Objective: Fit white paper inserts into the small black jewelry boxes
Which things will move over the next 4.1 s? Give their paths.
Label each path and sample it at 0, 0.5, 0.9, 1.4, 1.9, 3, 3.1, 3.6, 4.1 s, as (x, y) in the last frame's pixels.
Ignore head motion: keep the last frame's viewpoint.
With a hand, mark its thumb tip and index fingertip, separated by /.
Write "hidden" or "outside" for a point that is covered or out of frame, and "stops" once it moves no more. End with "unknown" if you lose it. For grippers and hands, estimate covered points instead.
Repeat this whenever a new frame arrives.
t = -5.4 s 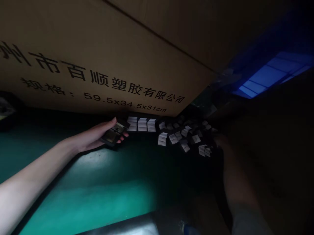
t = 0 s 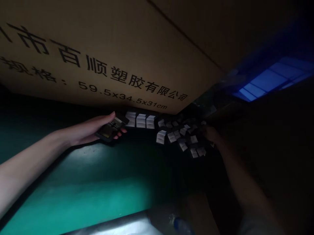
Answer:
small black jewelry box: (112, 128) (112, 128) (112, 128) (115, 128) hidden (123, 126) (123, 125) (125, 127) (126, 127)
white paper insert: hidden (204, 117) (117, 136) (128, 134) (125, 137) (134, 133) (131, 135) (124, 134) (123, 134)

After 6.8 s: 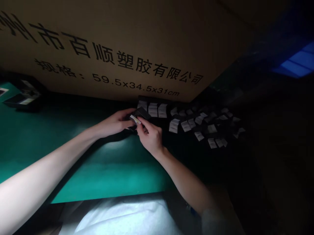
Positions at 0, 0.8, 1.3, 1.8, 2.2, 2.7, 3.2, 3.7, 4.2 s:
right hand: (139, 123)/(135, 118) (134, 127)/(132, 119) (140, 128)/(136, 113) stops

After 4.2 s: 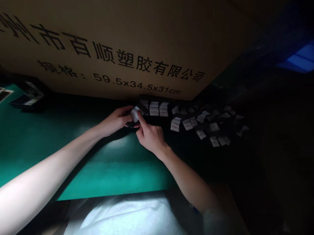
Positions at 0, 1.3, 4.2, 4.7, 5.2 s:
white paper lid insert: hidden hidden (235, 115) (168, 109) (153, 118)
left hand: (134, 119)/(139, 114) (137, 119)/(141, 112) (137, 120)/(141, 111) (138, 115)/(141, 111) (136, 107)/(142, 113)
right hand: (142, 128)/(136, 112) (178, 135)/(171, 128) (239, 112)/(244, 110) (176, 111)/(172, 109) (160, 123)/(152, 121)

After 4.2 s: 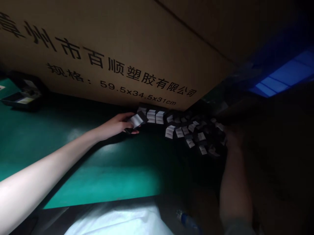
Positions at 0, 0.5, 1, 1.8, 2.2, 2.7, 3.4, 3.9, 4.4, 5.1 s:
small black jewelry box: (136, 121) (136, 121) (135, 121) (135, 122) (138, 121) (142, 128) (145, 128) (144, 130) stops
white paper insert: (136, 120) (136, 119) (136, 120) (135, 121) (138, 121) (141, 127) (144, 129) stops
white paper lid insert: (220, 127) (166, 118) (152, 125) (154, 126) (149, 126) (150, 124) (147, 125) (146, 128) (146, 129) (147, 126)
left hand: (137, 126)/(140, 118) (137, 122)/(140, 117) (137, 114)/(141, 119) (135, 113)/(142, 120) (136, 117)/(142, 115) (140, 123)/(148, 121) (142, 125)/(145, 124) (142, 127)/(146, 126) stops
right hand: (223, 124)/(227, 123) (174, 120)/(170, 118) (158, 130)/(151, 128) (156, 129)/(156, 125) (154, 132)/(154, 127) (156, 130)/(154, 128) (152, 130)/(148, 126) (149, 132)/(143, 126) (149, 133)/(144, 128) (152, 130)/(148, 126)

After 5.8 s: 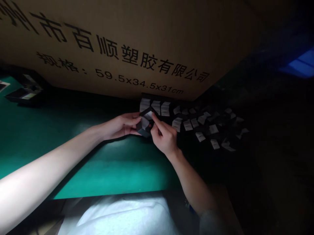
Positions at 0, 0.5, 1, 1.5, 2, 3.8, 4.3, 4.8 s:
white paper lid insert: (149, 116) (149, 112) (148, 112) (149, 111) (151, 110) (142, 112) stops
right hand: (156, 124)/(149, 113) (154, 127)/(147, 115) (155, 126)/(147, 114) (155, 125)/(148, 113) (156, 127)/(149, 112) (162, 130)/(154, 122) unknown

